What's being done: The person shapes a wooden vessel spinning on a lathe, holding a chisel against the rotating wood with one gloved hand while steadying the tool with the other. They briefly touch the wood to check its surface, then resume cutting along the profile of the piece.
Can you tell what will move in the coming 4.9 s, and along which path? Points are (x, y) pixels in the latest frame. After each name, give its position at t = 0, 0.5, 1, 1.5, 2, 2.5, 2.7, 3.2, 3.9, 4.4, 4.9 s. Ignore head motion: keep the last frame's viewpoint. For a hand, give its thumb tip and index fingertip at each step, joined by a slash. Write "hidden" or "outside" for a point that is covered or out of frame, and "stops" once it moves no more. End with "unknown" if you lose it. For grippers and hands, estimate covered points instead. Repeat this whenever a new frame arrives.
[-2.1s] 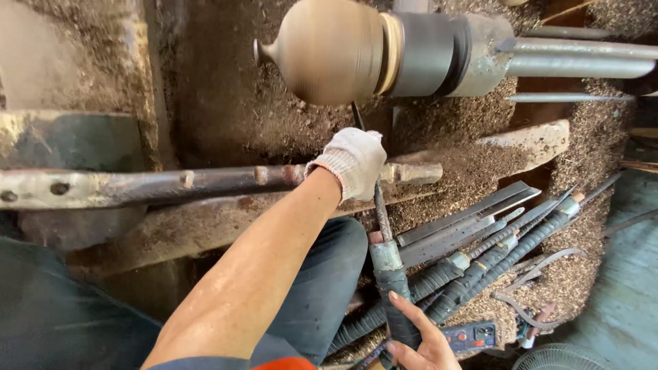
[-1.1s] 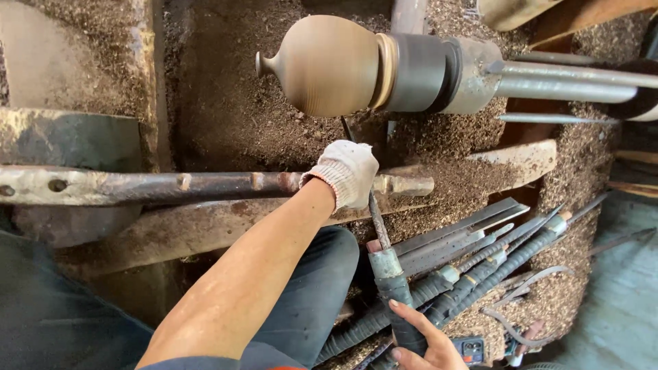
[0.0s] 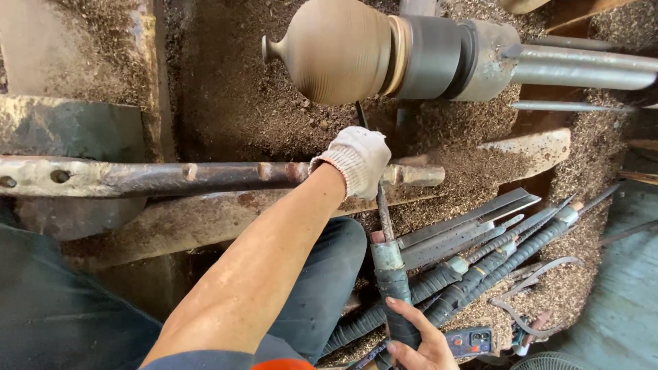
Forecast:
long turning chisel with black wrapped handle: (387, 236) (380, 238) (390, 232) (407, 229) (395, 233) (389, 236) (386, 236) (378, 236) (391, 232) (411, 228) (395, 235)
right hand: (390, 348)/(391, 304) (373, 348)/(378, 307) (402, 343)/(398, 301) (439, 336)/(428, 294) (411, 347)/(405, 305) (392, 349)/(391, 308) (385, 349)/(386, 309) (370, 345)/(372, 304) (395, 344)/(392, 298) (445, 330)/(434, 292) (412, 348)/(406, 307)

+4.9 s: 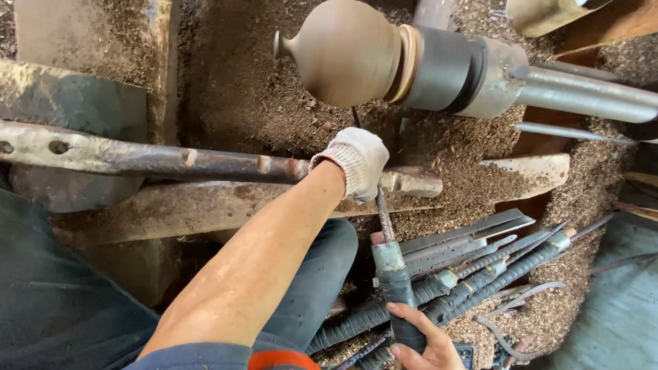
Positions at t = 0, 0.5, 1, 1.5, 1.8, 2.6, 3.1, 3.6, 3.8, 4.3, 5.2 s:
long turning chisel with black wrapped handle: (388, 237) (381, 238) (377, 237) (373, 239) (372, 238) (372, 239) (403, 255) (397, 245) (396, 244) stops
left hand: (359, 191)/(359, 177) (363, 196)/(360, 173) (359, 186)/(361, 171) (355, 188)/(357, 170) (356, 189)/(359, 168) (362, 188)/(370, 162) (379, 157)/(405, 139) (373, 158)/(377, 146) (373, 157)/(376, 146) (373, 158)/(378, 145) (372, 155)/(377, 140)
right hand: (394, 352)/(393, 310) (376, 353)/(376, 309) (365, 352)/(369, 311) (356, 350)/(361, 311) (353, 347)/(359, 309) (350, 348)/(358, 307) outside/(428, 305) (404, 356)/(425, 294) (405, 360)/(422, 300) (395, 356)/(417, 297) (393, 363)/(414, 301)

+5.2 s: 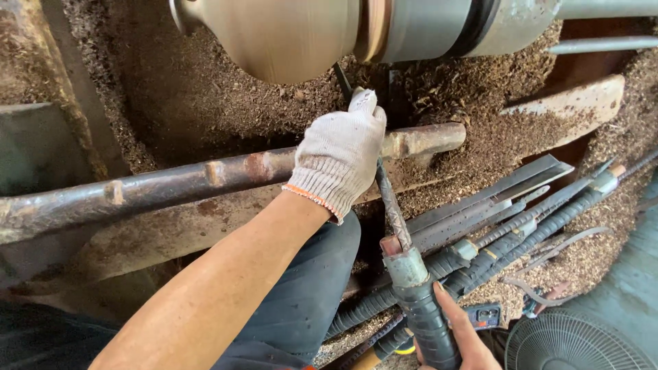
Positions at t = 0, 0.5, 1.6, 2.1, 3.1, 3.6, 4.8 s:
left hand: (364, 137)/(368, 116) (361, 141)/(371, 118) (355, 158)/(368, 130) (357, 152)/(368, 122) (361, 155)/(370, 130) (363, 144)/(371, 117) (357, 150)/(368, 125)
right hand: (419, 362)/(437, 289) (402, 360)/(426, 289) (402, 364)/(423, 290) (399, 358)/(418, 282) (391, 358)/(413, 286) (406, 365)/(421, 288) (401, 364)/(415, 292)

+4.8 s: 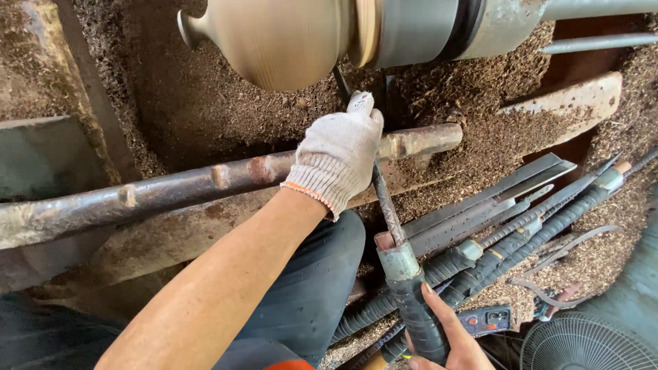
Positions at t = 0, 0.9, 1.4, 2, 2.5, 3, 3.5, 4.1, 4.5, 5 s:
left hand: (357, 152)/(366, 127) (358, 150)/(365, 129) (357, 152)/(365, 127) (361, 147)/(368, 122) (364, 145)/(371, 123) (351, 157)/(352, 141) (350, 172)/(352, 150) (348, 176)/(356, 143) (346, 176)/(358, 142) (351, 164)/(345, 141)
right hand: (411, 362)/(422, 290) (412, 362)/(421, 293) (407, 359)/(416, 289) (409, 360)/(419, 290) (400, 361)/(414, 291) (443, 360)/(432, 284) (447, 352)/(435, 278) (408, 359)/(412, 292) (406, 358)/(410, 289) (447, 337)/(444, 273)

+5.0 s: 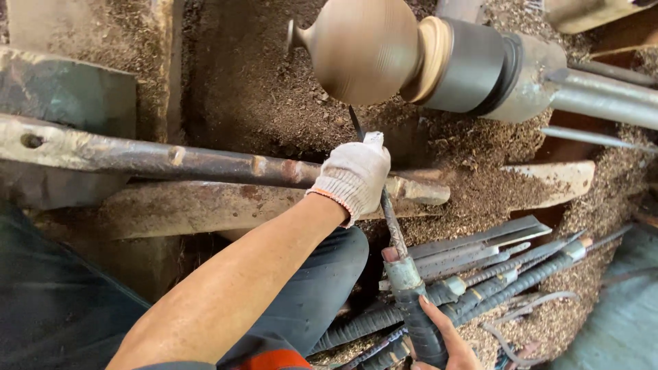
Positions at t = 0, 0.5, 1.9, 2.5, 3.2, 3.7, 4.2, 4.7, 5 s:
long turning chisel with black wrapped handle: (401, 253) (400, 254) (437, 252) (427, 251) (416, 254) (409, 255) (401, 255) (425, 248) (437, 248)
left hand: (370, 177)/(369, 156) (370, 190)/(371, 159) (382, 168)/(387, 154) (385, 174)/(388, 158) (389, 161)/(391, 155) (390, 158)/(392, 151) (392, 161)/(397, 149) (386, 169)/(388, 156) (386, 169)/(386, 160)
right hand: (413, 363)/(422, 302) (404, 368)/(418, 304) outside/(465, 302) (457, 367)/(459, 309) outside/(438, 315) outside/(424, 317) outside/(412, 315) (448, 367)/(451, 312) (478, 357)/(471, 306)

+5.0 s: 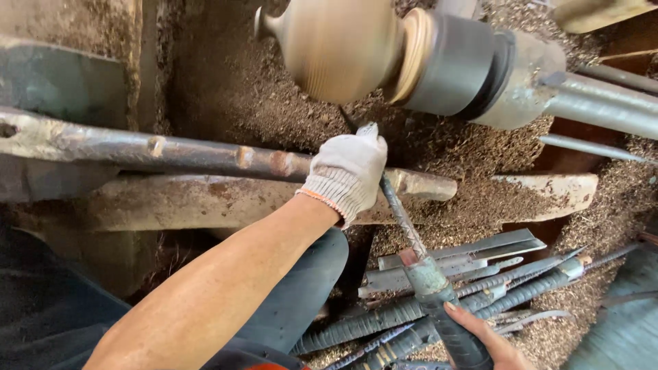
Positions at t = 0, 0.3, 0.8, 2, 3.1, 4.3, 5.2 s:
long turning chisel with black wrapped handle: (421, 254) (417, 254) (400, 261) (408, 254) (415, 251) (398, 253) (394, 252)
left hand: (368, 168)/(368, 159) (365, 175)/(367, 158) (369, 171)/(373, 158) (371, 176)/(374, 160) (372, 174)/(372, 164) (375, 164)/(374, 134) (381, 152)/(378, 133)
right hand: (459, 368)/(454, 315) (449, 362)/(447, 313) outside/(418, 321) (427, 368)/(430, 316) outside/(439, 311) (402, 363)/(416, 322) (392, 364)/(411, 320)

